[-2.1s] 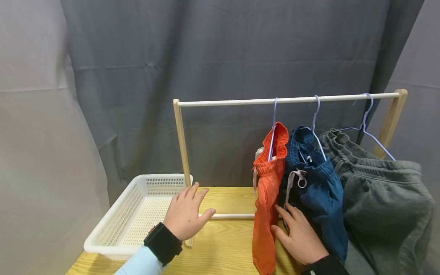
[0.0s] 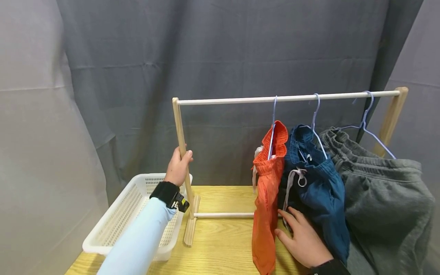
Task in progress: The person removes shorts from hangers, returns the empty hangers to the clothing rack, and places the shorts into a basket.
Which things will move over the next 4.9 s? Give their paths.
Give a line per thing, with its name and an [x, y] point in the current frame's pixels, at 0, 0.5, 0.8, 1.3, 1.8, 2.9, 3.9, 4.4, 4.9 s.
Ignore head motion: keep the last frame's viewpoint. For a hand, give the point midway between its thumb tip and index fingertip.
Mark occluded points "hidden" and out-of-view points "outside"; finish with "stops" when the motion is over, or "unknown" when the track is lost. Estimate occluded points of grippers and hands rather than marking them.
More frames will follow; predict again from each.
orange shorts with white drawstring: [268, 192] [268, 192] [268, 192] [268, 192] [268, 192] [268, 192] [271, 191] [265, 185] [257, 183]
right hand: [281, 218] [281, 218] [281, 218] [280, 208] [280, 190] [264, 168] [286, 170] [296, 165] [291, 164]

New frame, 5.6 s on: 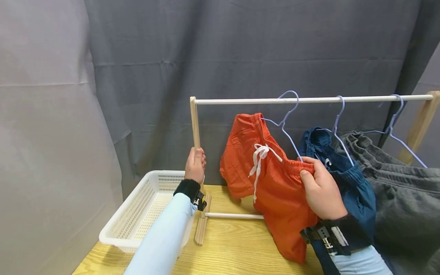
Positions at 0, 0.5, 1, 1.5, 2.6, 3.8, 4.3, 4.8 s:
orange shorts with white drawstring: [271, 181] [266, 185] [262, 191] [265, 193] [261, 199] [261, 219] [254, 225] [254, 225]
light purple wire hanger: [283, 131] [275, 136] [273, 145] [279, 149] [276, 161] [274, 182] [263, 184] [258, 184]
right hand: [305, 162] [304, 166] [308, 172] [316, 175] [315, 180] [318, 191] [308, 194] [305, 194]

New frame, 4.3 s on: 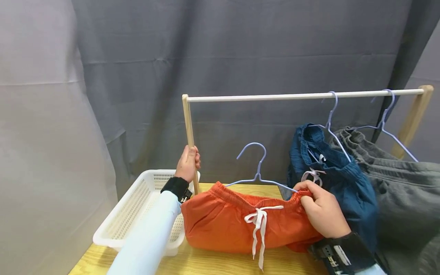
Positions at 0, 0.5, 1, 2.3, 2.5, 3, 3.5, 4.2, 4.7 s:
light purple wire hanger: [258, 182] [253, 181] [252, 181] [252, 179] [253, 178] [254, 178] [251, 179] [250, 179] [246, 177]
left hand: [203, 149] [204, 149] [201, 151] [217, 183] [221, 184] [227, 186] [231, 185] [229, 185] [225, 183]

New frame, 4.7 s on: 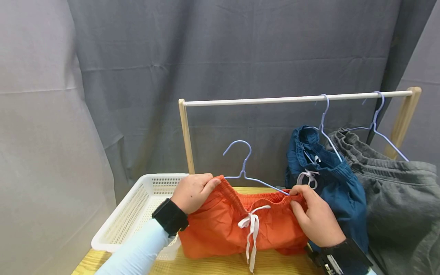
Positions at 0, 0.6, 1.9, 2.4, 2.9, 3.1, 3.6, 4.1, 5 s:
orange shorts with white drawstring: [243, 224] [244, 222] [242, 217] [240, 215] [240, 214] [240, 216] [239, 217] [236, 220] [227, 232]
light purple wire hanger: [242, 180] [240, 179] [230, 173] [227, 170] [229, 168] [229, 169] [229, 169] [229, 171] [237, 179]
left hand: [221, 185] [218, 183] [209, 179] [207, 177] [209, 177] [209, 178] [209, 179] [209, 180] [216, 183]
right hand: [295, 195] [300, 199] [305, 200] [309, 196] [311, 194] [310, 195] [310, 196] [303, 198] [302, 198]

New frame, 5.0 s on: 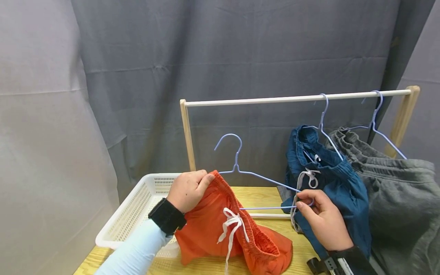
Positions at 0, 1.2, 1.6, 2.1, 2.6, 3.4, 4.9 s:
orange shorts with white drawstring: [227, 229] [227, 232] [224, 232] [222, 232] [219, 231] [219, 233] [231, 244]
light purple wire hanger: [237, 177] [243, 181] [245, 181] [249, 179] [254, 178] [261, 173] [266, 154]
left hand: [216, 182] [217, 184] [212, 184] [208, 184] [203, 182] [196, 181] [205, 190]
right hand: [302, 196] [303, 196] [306, 197] [311, 196] [317, 195] [322, 195] [324, 184]

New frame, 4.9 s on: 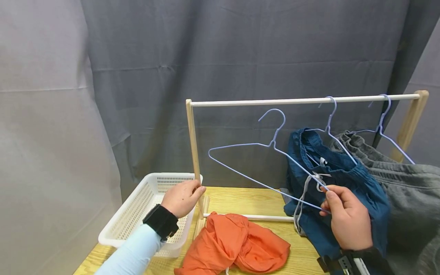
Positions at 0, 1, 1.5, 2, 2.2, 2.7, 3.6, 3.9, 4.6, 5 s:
light purple wire hanger: [271, 156] [274, 135] [270, 141] stops
left hand: [209, 190] [208, 191] [209, 190] [205, 195] [203, 196] [191, 200] [165, 204] [157, 208] [145, 213] [143, 214]
right hand: [329, 187] [325, 167] [318, 172] [313, 178] [311, 183] [306, 192] [305, 199] [305, 200] [301, 204] [291, 208]

